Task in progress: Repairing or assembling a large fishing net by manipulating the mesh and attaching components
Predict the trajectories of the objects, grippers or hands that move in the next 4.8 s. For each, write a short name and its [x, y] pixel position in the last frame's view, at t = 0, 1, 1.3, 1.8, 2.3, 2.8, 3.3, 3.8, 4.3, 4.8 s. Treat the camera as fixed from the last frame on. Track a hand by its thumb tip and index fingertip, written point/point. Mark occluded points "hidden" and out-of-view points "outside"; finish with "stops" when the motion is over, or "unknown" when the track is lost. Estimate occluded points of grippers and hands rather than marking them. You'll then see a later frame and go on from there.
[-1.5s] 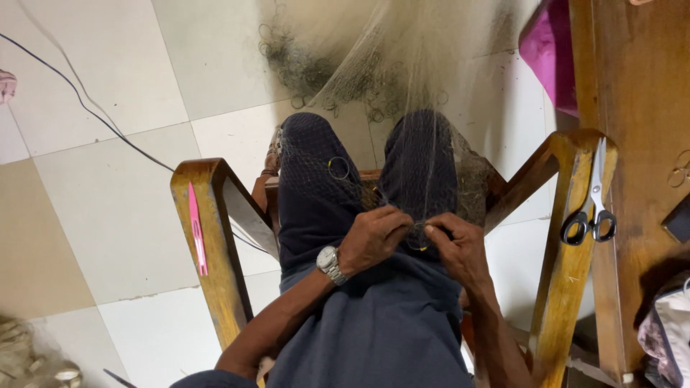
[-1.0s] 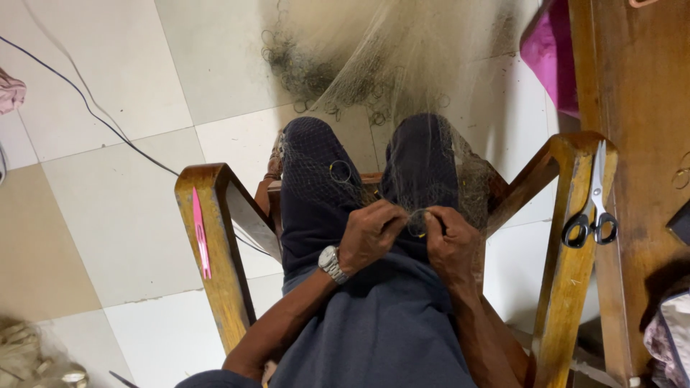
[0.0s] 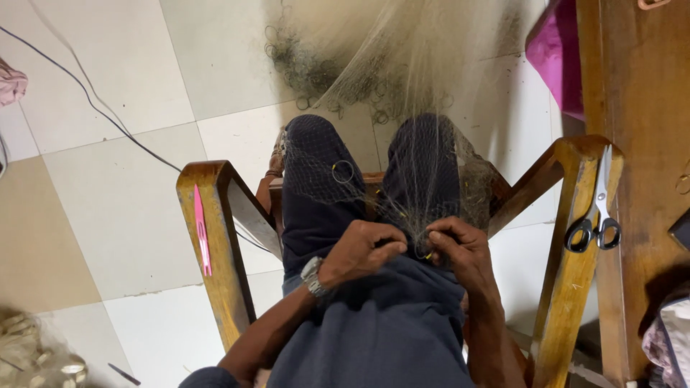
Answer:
pale fishing net with metal rings: [397, 75] [400, 75] [398, 75] [397, 75] [394, 76] [392, 74] [384, 73] [379, 83] [367, 49] [356, 37]
left hand: [411, 244]/[409, 244] [400, 222]/[400, 231] [404, 220]/[402, 228] [406, 232]/[405, 239] [391, 209]/[394, 206] [325, 197]/[338, 194] [310, 229]/[310, 223] [317, 239]/[319, 235] [411, 279]/[422, 281] [375, 246]/[383, 259]
right hand: [432, 235]/[427, 232] [429, 225]/[425, 224] [423, 234]/[416, 225] [421, 219]/[414, 222] [426, 238]/[420, 231] [427, 239]/[428, 221] [529, 256]/[518, 262] [534, 261]/[523, 264] [431, 239]/[437, 212] [422, 258]/[412, 253]

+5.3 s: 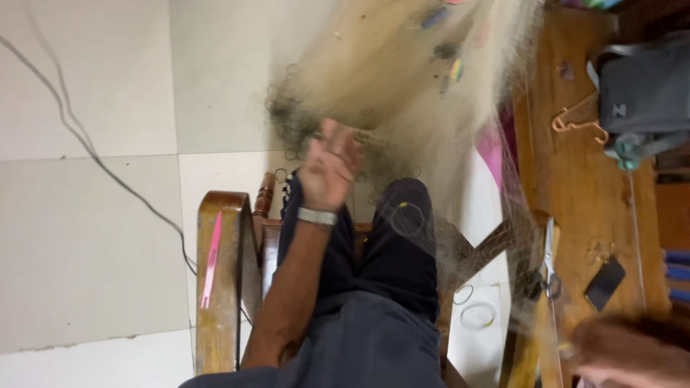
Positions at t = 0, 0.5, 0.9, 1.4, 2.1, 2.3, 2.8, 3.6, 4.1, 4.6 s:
pale fishing net with metal rings: [415, 102] [419, 99] [410, 104] [438, 93] [396, 92] [398, 92] [406, 100] [381, 99] [392, 96] [397, 94]
left hand: [315, 139]/[332, 121] [170, 108]/[175, 74] [319, 214]/[326, 191] [330, 228]/[325, 186] [365, 286]/[361, 285] [369, 280]/[371, 278] [319, 167]/[318, 158] [334, 278]/[340, 277] [360, 245]/[372, 240] [302, 157]/[298, 137]
right hand: outside [534, 241]/[518, 220] [428, 237]/[444, 226] [498, 177]/[512, 164] [394, 299]/[387, 291] [431, 317]/[419, 312] [476, 339]/[465, 342] [493, 235]/[487, 217] [406, 321]/[399, 312] [502, 334]/[485, 325]

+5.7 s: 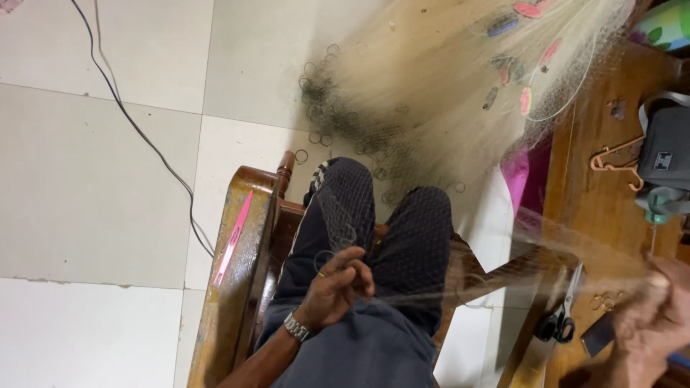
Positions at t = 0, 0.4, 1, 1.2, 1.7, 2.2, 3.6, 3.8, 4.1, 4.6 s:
pale fishing net with metal rings: [447, 108] [452, 111] [445, 99] [442, 101] [447, 99] [460, 113] [452, 105] [459, 110] stops
left hand: [352, 271]/[363, 251] [370, 288]/[382, 290] [401, 335]/[399, 331] [404, 334]/[411, 330] [357, 230]/[389, 231] [352, 156]/[352, 133] [448, 372]/[471, 367] [443, 300]/[441, 306] [450, 190]/[469, 201] [338, 182]/[345, 172]
right hand: [653, 282]/[646, 262] [654, 231]/[651, 233] [379, 280]/[380, 266] [394, 285]/[390, 278] [418, 346]/[405, 347] outside [469, 332]/[461, 331] [495, 369]/[489, 362] [475, 361]/[477, 362] [630, 339]/[616, 330]

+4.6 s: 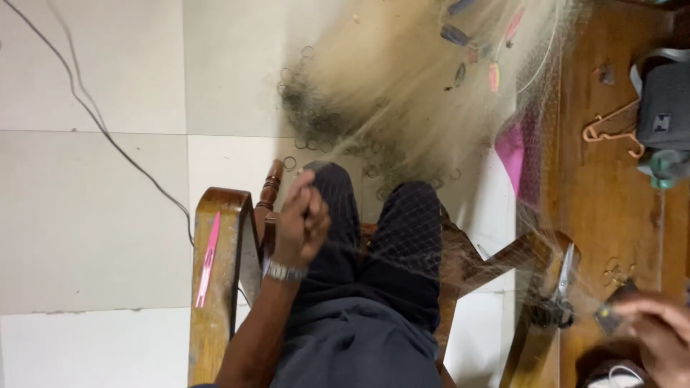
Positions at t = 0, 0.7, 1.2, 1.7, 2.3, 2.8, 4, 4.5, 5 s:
pale fishing net with metal rings: [426, 102] [421, 80] [436, 83] [447, 157] [453, 143] [445, 147] [465, 169] [461, 156] [465, 174]
left hand: [307, 190]/[314, 178] [353, 287]/[367, 282] [385, 269]/[395, 266] [422, 316]/[431, 310] [379, 234]/[381, 224] [280, 271]/[288, 261] [309, 280]/[321, 278] [314, 282]/[325, 278] [290, 297]/[302, 298]
right hand: [632, 316]/[616, 308] [512, 239]/[500, 226] [405, 296]/[401, 281] [472, 356]/[464, 331] [506, 382]/[498, 381] [425, 344]/[418, 338] [391, 320]/[386, 309] [344, 297]/[353, 274] [369, 357]/[360, 338]

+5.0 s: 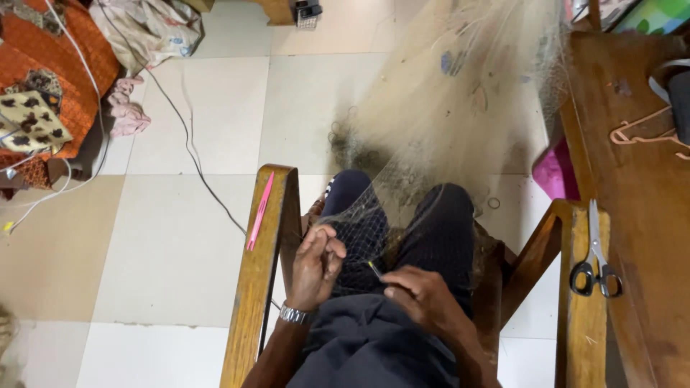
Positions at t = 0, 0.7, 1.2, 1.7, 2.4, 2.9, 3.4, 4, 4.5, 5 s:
pale fishing net with metal rings: [453, 113] [456, 124] [464, 120] [463, 123] [443, 107] [425, 111] [434, 116] [438, 115] [433, 106] [427, 114]
left hand: [321, 231]/[331, 235] [286, 223]/[298, 225] [249, 216]/[259, 214] [278, 220]/[290, 220] [450, 275]/[465, 275] [507, 323]/[530, 325] [441, 223]/[459, 242] [442, 229]/[448, 255] [374, 190]/[383, 192] [294, 210]/[302, 224]
right hand: [387, 285]/[380, 273] [445, 257]/[445, 254] [423, 269]/[424, 266] [434, 291]/[453, 298] [503, 255]/[505, 247] [501, 277]/[491, 271] [605, 360]/[556, 331] [584, 364]/[559, 353] [563, 333]/[542, 309] [479, 297]/[466, 289]

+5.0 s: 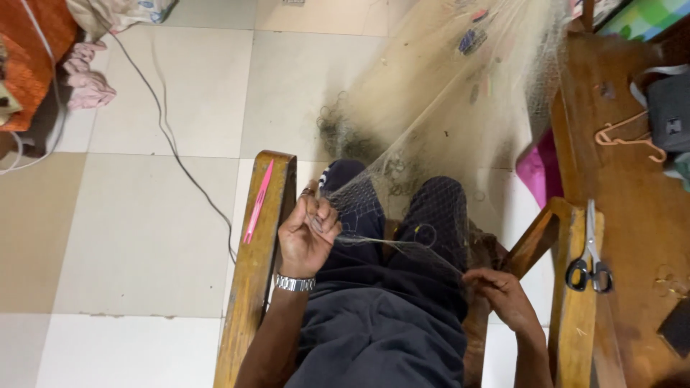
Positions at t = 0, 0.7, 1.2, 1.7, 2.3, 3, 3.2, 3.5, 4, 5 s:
pale fishing net with metal rings: [442, 102] [453, 108] [468, 107] [464, 108] [467, 108] [457, 100] [454, 100] [451, 98] [452, 98] [462, 101]
left hand: [303, 199]/[311, 215] [300, 217]/[307, 234] [299, 219]/[306, 241] [285, 216]/[295, 236] [296, 212]/[303, 223] [319, 223]/[313, 219] [321, 227]/[315, 221] [401, 258]/[393, 221] [389, 244]/[389, 247] [389, 231]/[395, 236]
right hand: [478, 287]/[465, 279] [472, 262]/[467, 251] [403, 233]/[402, 218] [412, 238]/[413, 234] [426, 234]/[418, 227] [413, 229]/[406, 228] [412, 231]/[407, 229] [410, 229]/[405, 228] [407, 230]/[407, 226] [406, 228]/[409, 235]

